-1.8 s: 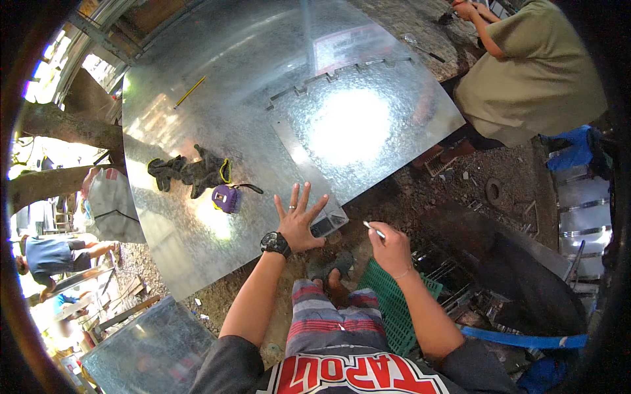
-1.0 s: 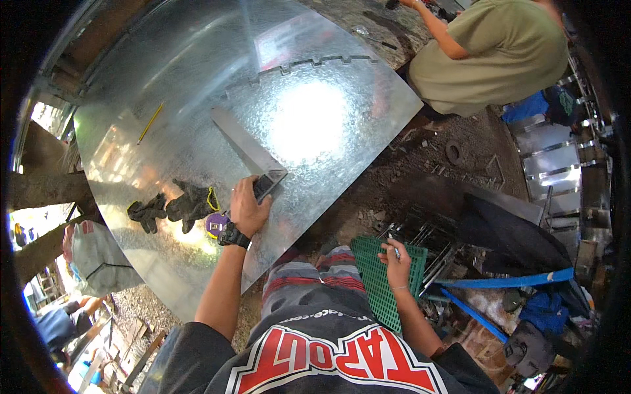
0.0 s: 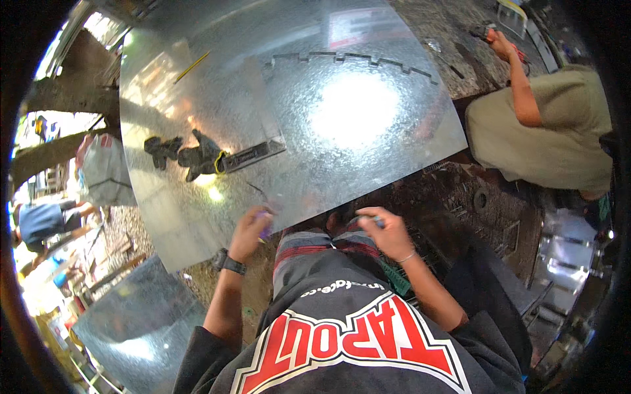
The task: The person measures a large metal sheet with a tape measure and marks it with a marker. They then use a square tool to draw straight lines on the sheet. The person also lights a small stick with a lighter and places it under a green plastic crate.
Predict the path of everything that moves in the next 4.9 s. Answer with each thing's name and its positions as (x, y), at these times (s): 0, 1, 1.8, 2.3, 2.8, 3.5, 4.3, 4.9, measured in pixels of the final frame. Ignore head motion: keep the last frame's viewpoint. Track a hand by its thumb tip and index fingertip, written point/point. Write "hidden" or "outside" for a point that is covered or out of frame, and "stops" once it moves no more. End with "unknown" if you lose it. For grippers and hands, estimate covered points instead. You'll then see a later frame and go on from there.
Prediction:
purple tape measure with yellow blade: (264, 225) (304, 274) (331, 260) (332, 255) (302, 253) (264, 248) (267, 230) (274, 223)
white marker pen: (373, 221) (318, 254) (341, 246) (356, 237) (363, 220) (390, 199) (377, 183) (376, 180)
left hand: (268, 218)/(271, 214) (309, 269)/(313, 267) (339, 263)/(336, 256) (344, 256)/(335, 254) (316, 251)/(301, 252) (277, 245)/(263, 245) (277, 227)/(261, 224) (280, 225)/(264, 218)
right hand: (361, 222)/(360, 215) (307, 268)/(311, 259) (339, 262)/(342, 254) (356, 253)/(358, 247) (357, 233)/(363, 226) (381, 208)/(384, 206) (370, 186)/(375, 181) (371, 183)/(375, 177)

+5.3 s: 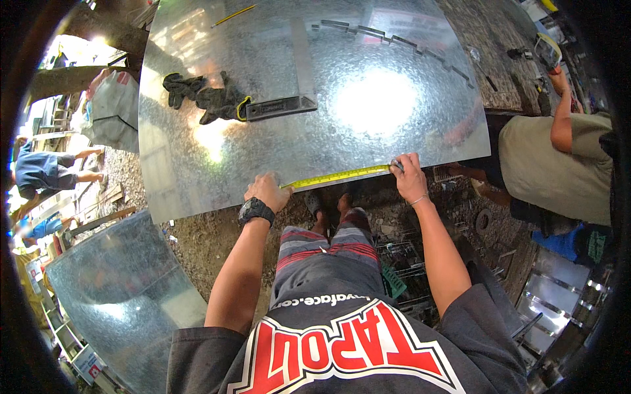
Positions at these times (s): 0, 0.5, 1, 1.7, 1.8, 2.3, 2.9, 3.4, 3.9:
white marker pen: (398, 164) (422, 176) (354, 201) (353, 200) (353, 200) (341, 201) (340, 195) stops
right hand: (392, 167)/(397, 163) (408, 167)/(404, 182) (346, 198)/(343, 190) (345, 195)/(347, 186) (345, 194)/(347, 185) (332, 196)/(334, 189) (328, 191)/(333, 191) stops

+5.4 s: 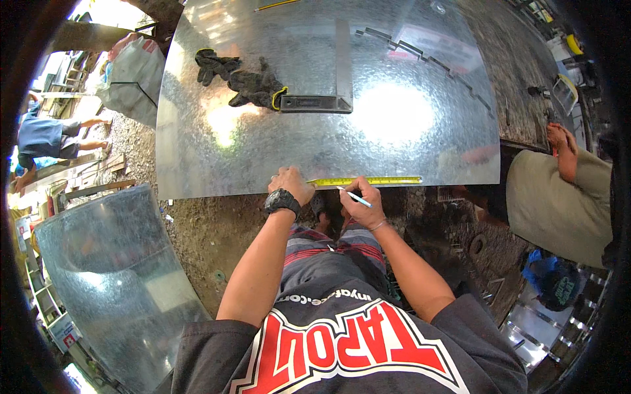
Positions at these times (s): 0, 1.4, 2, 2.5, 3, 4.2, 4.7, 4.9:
white marker pen: (356, 197) (371, 191) (354, 194) (353, 194) (357, 191) (344, 193) stops
right hand: (341, 192)/(350, 191) (357, 186)/(363, 187) (340, 190)/(347, 193) (339, 190)/(348, 192) (342, 189)/(350, 191) (331, 190)/(339, 191) stops

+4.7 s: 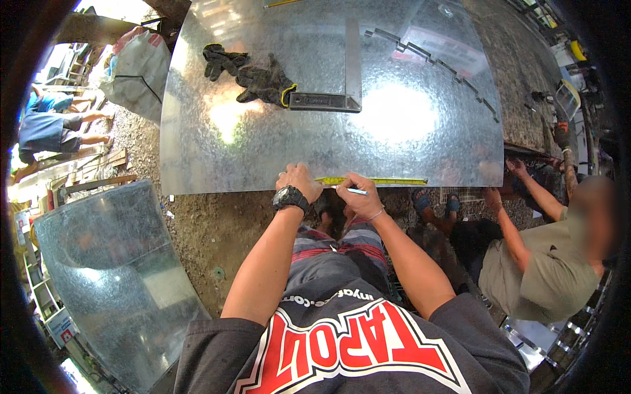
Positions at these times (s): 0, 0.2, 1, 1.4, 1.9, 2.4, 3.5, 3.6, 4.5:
purple tape measure with yellow blade: (322, 180) (321, 180) (317, 181) (317, 181) (320, 180) (320, 179) (296, 183) stops
white marker pen: (352, 190) (350, 190) (420, 210) (392, 178) (397, 177) (396, 175) (405, 183) (403, 186) (340, 197)
left hand: (322, 185)/(302, 173) (322, 185)/(302, 173) (318, 186)/(299, 175) (317, 184)/(297, 176) (319, 185)/(300, 174) (321, 185)/(301, 173) (298, 187)/(279, 177) stops
right hand: (338, 189)/(347, 190) (336, 188)/(346, 189) (409, 201)/(413, 195) (378, 176)/(389, 165) (384, 177)/(392, 165) (385, 176)/(391, 169) (390, 177)/(392, 171) (389, 178)/(389, 171) (327, 192)/(336, 194)

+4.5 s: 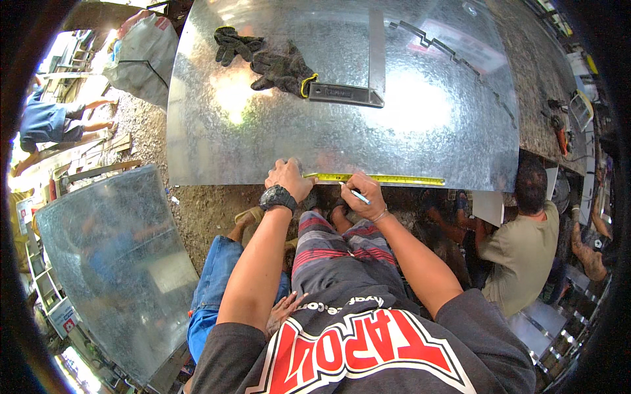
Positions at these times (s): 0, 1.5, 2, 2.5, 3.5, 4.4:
purple tape measure with yellow blade: (313, 176) (313, 175) (313, 175) (273, 173) (275, 174) (283, 171)
white marker pen: (357, 194) (380, 178) (371, 171) (375, 172) (370, 191) (344, 196)
left hand: (315, 181)/(294, 169) (316, 179)/(295, 166) (314, 180)/(294, 166) (276, 178)/(260, 169) (278, 180)/(262, 167) (280, 176)/(265, 166)
right hand: (344, 188)/(353, 190) (354, 171)/(359, 168) (355, 175)/(367, 164) (357, 174)/(370, 166) (354, 186)/(359, 173) (325, 187)/(331, 180)

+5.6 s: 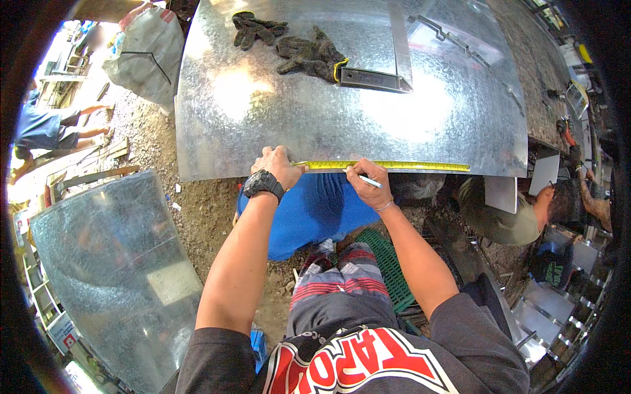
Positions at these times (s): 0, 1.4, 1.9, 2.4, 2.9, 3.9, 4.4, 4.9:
white marker pen: (366, 179) (366, 173) (434, 164) (443, 165) (375, 174) (355, 178) (356, 176) (354, 171)
right hand: (348, 170)/(359, 177) (349, 167)/(359, 172) (419, 138)/(405, 134) (434, 149)/(432, 144) (354, 169)/(363, 170) (337, 169)/(350, 174) (338, 168)/(350, 172) (334, 164)/(346, 169)

